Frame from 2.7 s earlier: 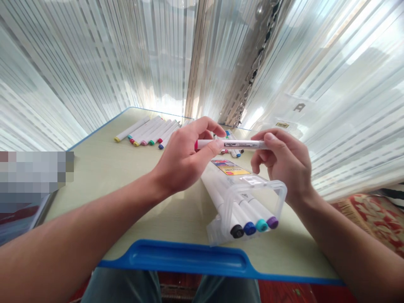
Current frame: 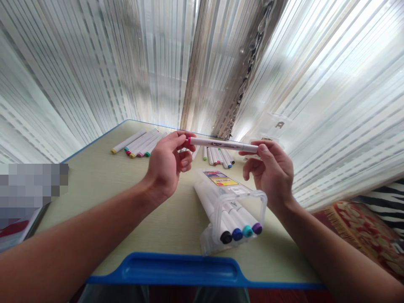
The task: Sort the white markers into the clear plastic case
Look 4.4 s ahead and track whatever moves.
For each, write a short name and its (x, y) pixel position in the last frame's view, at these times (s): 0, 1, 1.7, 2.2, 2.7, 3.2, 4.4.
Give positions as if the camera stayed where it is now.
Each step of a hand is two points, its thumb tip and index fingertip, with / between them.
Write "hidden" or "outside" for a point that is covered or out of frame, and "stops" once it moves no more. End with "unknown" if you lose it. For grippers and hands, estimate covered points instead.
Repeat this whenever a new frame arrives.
left hand: (188, 139)/(192, 138) (194, 140)/(197, 139) (194, 139)/(197, 140) (196, 143)/(198, 142) (197, 144)/(199, 142) (194, 140)/(198, 141) (194, 141)/(196, 141)
right hand: (259, 144)/(255, 147) (255, 146)/(251, 146) (255, 145)/(249, 147) (252, 149)/(248, 146) (252, 147)/(248, 149) (252, 147)/(247, 147) (249, 149)/(247, 148)

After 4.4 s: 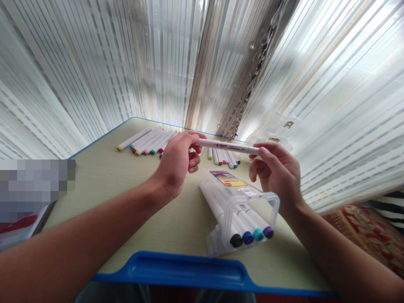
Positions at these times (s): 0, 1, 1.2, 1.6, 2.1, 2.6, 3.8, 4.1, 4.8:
white marker with pink ends: (228, 146) (228, 147) (228, 147) (229, 148) (230, 149) (240, 152) (235, 154) (235, 155) (237, 164)
left hand: (202, 140)/(204, 140) (203, 145)/(206, 142) (203, 145)/(206, 141) (204, 143)/(207, 141) (206, 144)/(210, 145) (224, 147)/(240, 146) (218, 148)/(235, 149) (216, 148)/(235, 151) (228, 155)/(241, 163)
right hand: (258, 149)/(255, 149) (258, 150)/(254, 149) (257, 150)/(252, 149) (259, 146)/(252, 151) (259, 147)/(253, 151) (256, 146)/(246, 150) (250, 149)/(242, 156) (249, 150)/(242, 157) (242, 155)/(237, 165)

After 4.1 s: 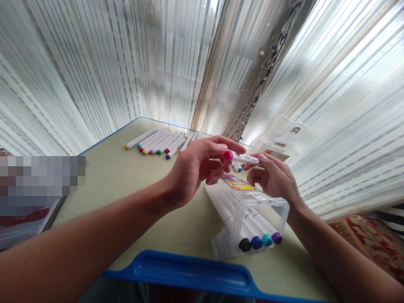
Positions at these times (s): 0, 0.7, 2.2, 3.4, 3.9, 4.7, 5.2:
white marker with pink ends: (242, 158) (245, 167) (235, 196) (236, 199) stops
left hand: (226, 151)/(244, 154) (239, 158)/(251, 166) (256, 183)/(262, 191) (254, 178)/(254, 195) (251, 176)/(252, 196) (250, 174)/(249, 196) (251, 174)/(247, 198)
right hand: (256, 154)/(248, 160) (249, 159)/(243, 168) (241, 165)/(245, 182) (242, 166)/(237, 179) (244, 166)/(230, 177) stops

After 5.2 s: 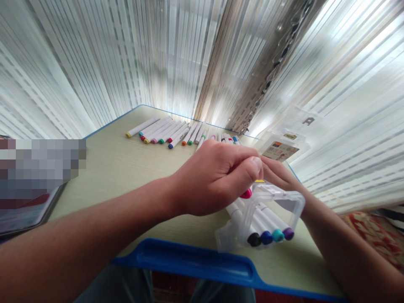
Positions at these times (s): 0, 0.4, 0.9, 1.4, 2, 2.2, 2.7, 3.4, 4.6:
right hand: (251, 159)/(237, 170) (252, 158)/(240, 173) (251, 158)/(245, 176) stops

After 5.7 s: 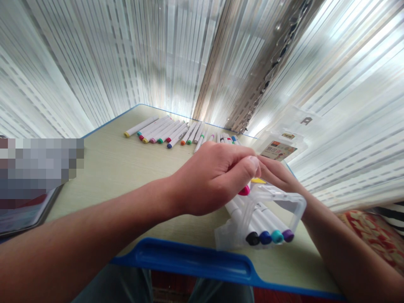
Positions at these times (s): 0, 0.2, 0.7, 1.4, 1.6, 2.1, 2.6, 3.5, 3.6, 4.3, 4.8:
white marker with pink ends: (244, 189) (243, 189) (249, 164) (245, 133) (247, 133) (249, 134) (249, 135) (249, 135) (249, 136) (249, 139) (248, 141)
left hand: (259, 162)/(251, 190) (258, 161)/(252, 188) (251, 157)/(254, 164) (216, 125)/(222, 124) (214, 128)/(225, 125) (213, 127)/(223, 124) (213, 127)/(222, 126) (216, 128)/(223, 126) (216, 128)/(223, 126) (219, 129)/(225, 130) (220, 130)/(227, 134)
right hand: (249, 158)/(243, 175) (248, 158)/(245, 175) (267, 144)/(263, 151) (279, 140)/(273, 140) (283, 140)/(275, 138) (290, 143)/(278, 138) (286, 148)/(277, 138) (283, 142)/(275, 141) (285, 140)/(276, 142) (284, 139)/(274, 145) (285, 140)/(274, 146)

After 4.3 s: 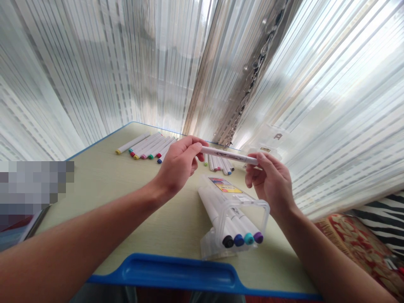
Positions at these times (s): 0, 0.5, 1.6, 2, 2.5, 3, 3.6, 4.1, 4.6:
white marker with pink ends: (229, 155) (228, 156) (229, 156) (228, 156) (229, 157) (227, 159) (228, 160) (229, 164) (227, 166)
left hand: (203, 147)/(208, 148) (204, 148)/(210, 151) (203, 149)/(209, 153) (203, 151)/(209, 153) (204, 150)/(210, 153) (218, 156)/(212, 156) (220, 159)/(213, 159) (221, 163)/(215, 162) (223, 167)/(215, 168)
right hand: (256, 154)/(250, 159) (257, 155)/(250, 160) (256, 157)/(251, 158) (255, 157)/(250, 158) (254, 156)/(249, 158) (245, 161)/(246, 160) (242, 163)/(244, 164) (241, 165)/(242, 167) (236, 168)/(238, 169)

